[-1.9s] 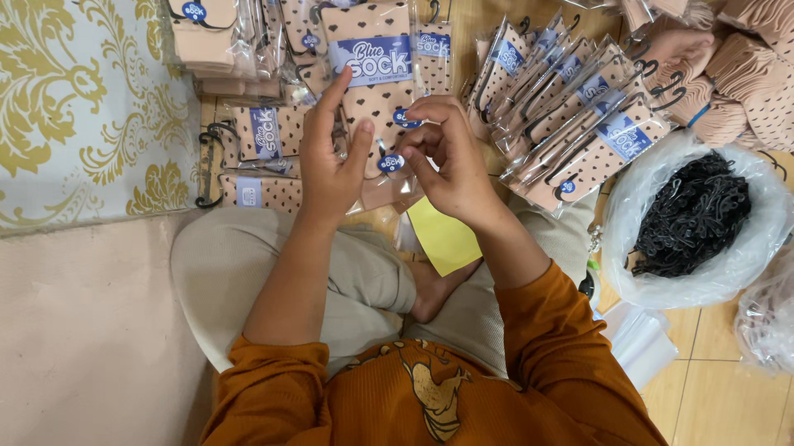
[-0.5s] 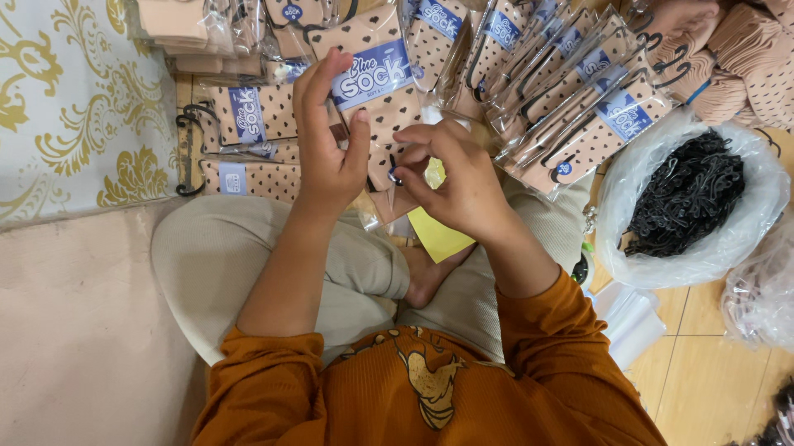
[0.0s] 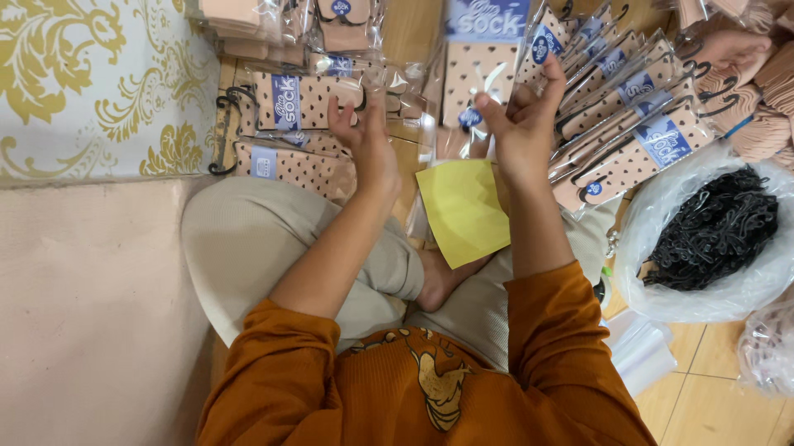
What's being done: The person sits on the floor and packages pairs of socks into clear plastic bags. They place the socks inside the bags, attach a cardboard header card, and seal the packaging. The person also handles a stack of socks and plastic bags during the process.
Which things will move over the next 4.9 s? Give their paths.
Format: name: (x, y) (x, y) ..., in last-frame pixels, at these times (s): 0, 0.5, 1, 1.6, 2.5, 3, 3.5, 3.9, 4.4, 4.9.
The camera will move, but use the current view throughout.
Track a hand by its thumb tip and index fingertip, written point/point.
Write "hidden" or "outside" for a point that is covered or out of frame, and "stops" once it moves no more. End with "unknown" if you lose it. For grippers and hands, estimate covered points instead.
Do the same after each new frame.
bagged heart-print socks: (308, 102) (320, 91) (421, 105) (467, 70) (467, 70) hidden hidden hidden hidden hidden
yellow-backed sheet of blue stickers: (464, 211) (464, 211) (464, 211) (500, 204) outside outside outside outside (528, 372) (489, 261)
left hand: (375, 99)/(334, 99) (320, 92)/(321, 110) (411, 120)/(395, 97) (446, 164)/(423, 136) (492, 354)/(507, 322) (492, 388)/(499, 374) (483, 318)/(467, 314) (487, 301)/(468, 301) (469, 253)/(467, 281) (378, 80)/(372, 111)
right hand: (483, 94)/(543, 57) (464, 142)/(467, 105) (455, 162)/(464, 153) (486, 195)/(495, 184) (532, 353)/(562, 300) (594, 402)/(593, 387) (573, 332)/(581, 327) (535, 343)/(542, 347) (477, 292)/(455, 324) (481, 272)/(515, 245)

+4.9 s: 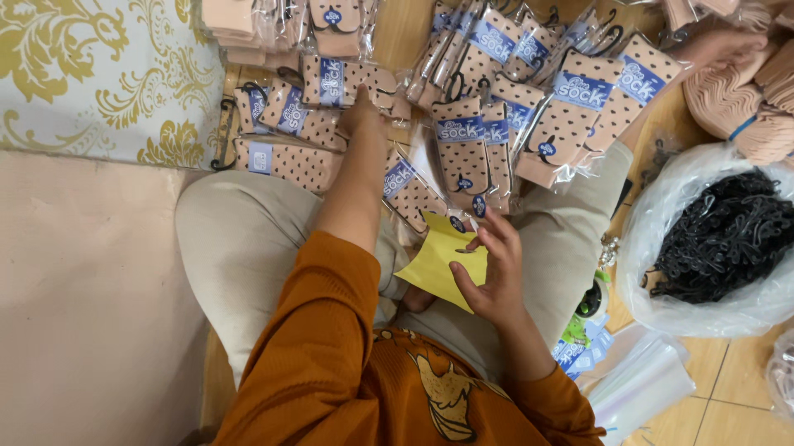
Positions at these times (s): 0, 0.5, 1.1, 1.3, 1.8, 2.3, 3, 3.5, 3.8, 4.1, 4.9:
bagged heart-print socks: (351, 84) (426, 123) (456, 169) (456, 169) (456, 169) (456, 169) (456, 169) (456, 169) (456, 169) hidden hidden
bagged heart-print socks: (308, 121) (308, 121) (312, 117) (313, 108) (458, 153) (476, 152) (364, 129) (459, 173) stops
bagged heart-print socks: (252, 108) (252, 108) (252, 108) (252, 108) (252, 108) (252, 108) (252, 108) (291, 107) (283, 98) (451, 145) (457, 176)
left hand: (368, 84)/(365, 114) (407, 142)/(393, 111) (335, 134)/(302, 143) (317, 119)/(306, 128) (437, 162)/(426, 136) (445, 135)/(424, 111) (344, 99)/(337, 96) (294, 99)/(301, 122) (303, 118)/(283, 122) (427, 158)/(405, 128) (346, 145)/(340, 127)
right hand: (452, 260)/(480, 229) (432, 178)/(456, 155) (494, 190)/(494, 174) (458, 206)/(454, 190) (459, 194)/(481, 185) (509, 183)/(515, 146) (505, 209)/(521, 191) (481, 220)/(492, 204) (473, 221)/(483, 205) (458, 206)/(472, 200) (508, 207)/(527, 192)

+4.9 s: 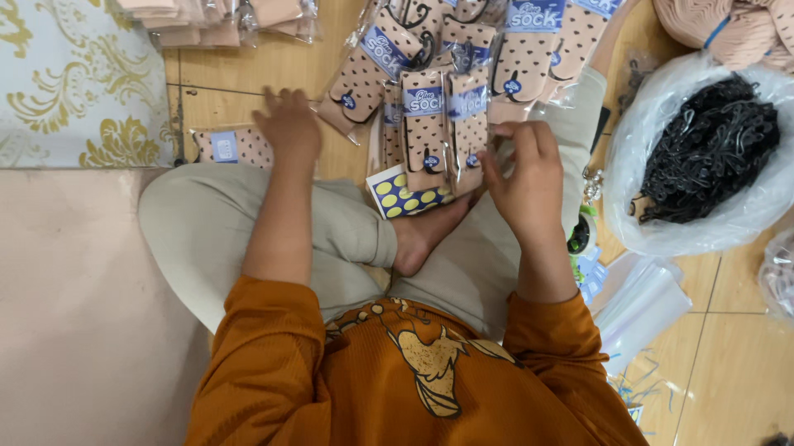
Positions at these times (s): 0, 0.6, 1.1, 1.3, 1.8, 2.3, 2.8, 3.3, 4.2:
bagged heart-print socks: (236, 146) (368, 201) (421, 221) (428, 185) (429, 144) (429, 144) (409, 141) (414, 166) (373, 98)
yellow-backed sheet of blue stickers: (407, 195) hidden hidden hidden (411, 198) (538, 285) (633, 433) (633, 433) hidden
bunch of bagged socks: hidden hidden hidden hidden (490, 126) (490, 126) (490, 126) (483, 129) (512, 59)
left hand: (311, 117)/(301, 99) (387, 245)/(388, 244) (432, 281)/(423, 283) (430, 249)/(422, 251) (391, 201)/(372, 150) (438, 221)/(422, 161) (414, 146)/(379, 127) (425, 170)/(411, 155) (376, 101)/(368, 69)
right hand: (483, 152)/(498, 132) (456, 269)/(457, 222) (452, 298)/(468, 297) (439, 242)/(489, 222) (473, 172)/(483, 145) (529, 286)/(556, 259) (596, 264)/(619, 251) (456, 146)/(511, 121) (503, 83)/(534, 74)

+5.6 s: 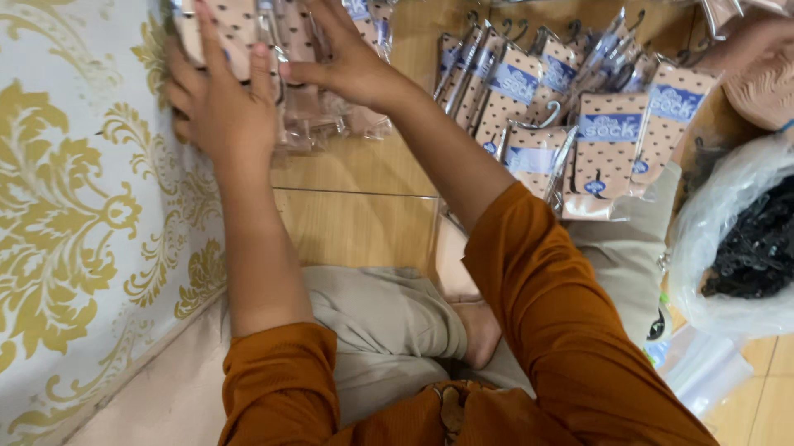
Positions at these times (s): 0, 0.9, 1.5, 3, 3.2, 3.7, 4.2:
bunch of bagged socks: (236, 43) (245, 59) (245, 59) hidden hidden hidden hidden
bunch of bagged socks: (605, 151) (570, 189) (639, 147) (248, 41) (210, 38) (246, 59) (195, 51)
left hand: (262, 44)/(198, 8) (463, 194)/(466, 161) (501, 112)/(499, 112) (276, 54)/outside (201, 31)/outside (240, 38)/outside (225, 90)/(122, 12)
right hand: (279, 69)/outside (578, 189)/(596, 179) (641, 145)/(664, 146) (267, 50)/outside (225, 27)/outside (273, 51)/outside (180, 22)/outside

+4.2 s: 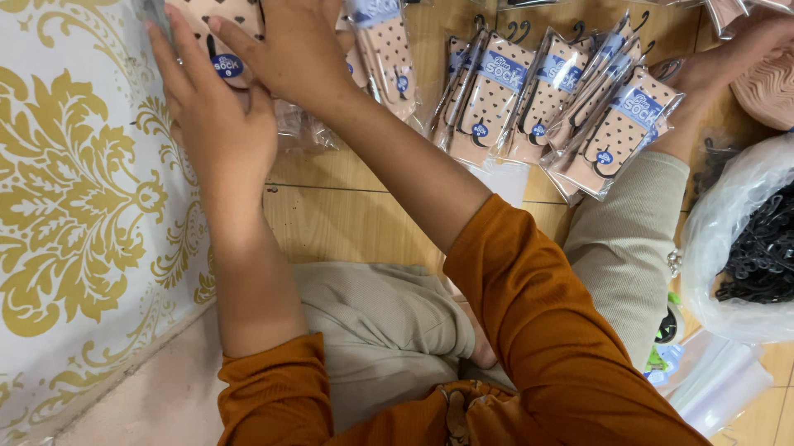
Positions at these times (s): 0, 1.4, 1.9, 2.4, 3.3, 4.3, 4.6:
stack of clear plastic bags: (499, 188) (499, 188) (499, 188) (498, 230) (793, 430) (720, 386) (720, 386)
bunch of bagged socks: (230, 50) (292, 60) (292, 60) (292, 60) hidden hidden hidden
bunch of bagged socks: (620, 128) (628, 85) (594, 84) (486, 58) hidden (439, 49) (439, 49)
left hand: (255, 85)/(169, 12) (502, 115)/(486, 53) (471, 86)/(457, 53) (501, 134)/(521, 64) (433, 224)/(419, 203) (503, 231)/(498, 203) (499, 234)/(494, 206)
right hand: (217, 24)/outside (627, 71)/(646, 74) (570, 59)/(615, 13) (515, 193)/(528, 192) (745, 407)/(759, 400) unknown

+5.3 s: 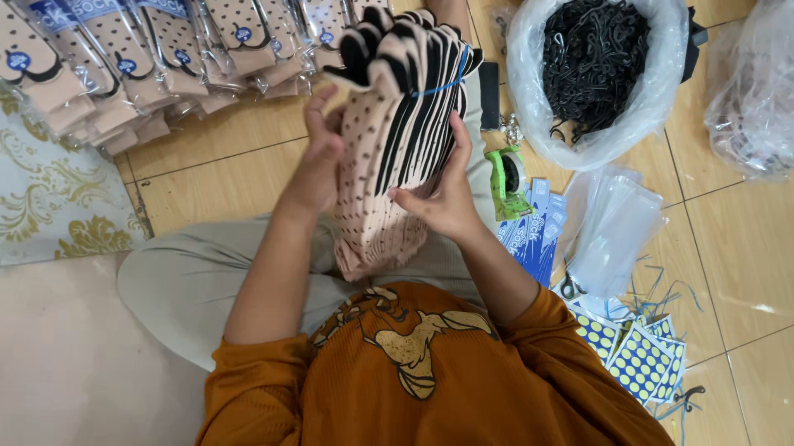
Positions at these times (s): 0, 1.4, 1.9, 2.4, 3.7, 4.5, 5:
tied bundle of pink and black socks: (391, 142) (323, 213) (282, 220) (432, 230) (421, 223) (416, 216) (421, 215)
blue tie string: (444, 82) (370, 187) (505, 182) (565, 193) hidden hidden hidden
left hand: (354, 152)/(351, 117) (274, 147)/(283, 111) (256, 169)/(255, 131) (502, 345)/(539, 290) (504, 318)/(524, 293) (502, 325)/(530, 284) (505, 301)/(517, 291)
right hand: (393, 191)/(452, 115) (363, 200)/(368, 187) (684, 200)/(668, 159) (647, 160)/(644, 165) (394, 159)/(396, 156) (387, 137)/(386, 136) (399, 153)/(399, 147)

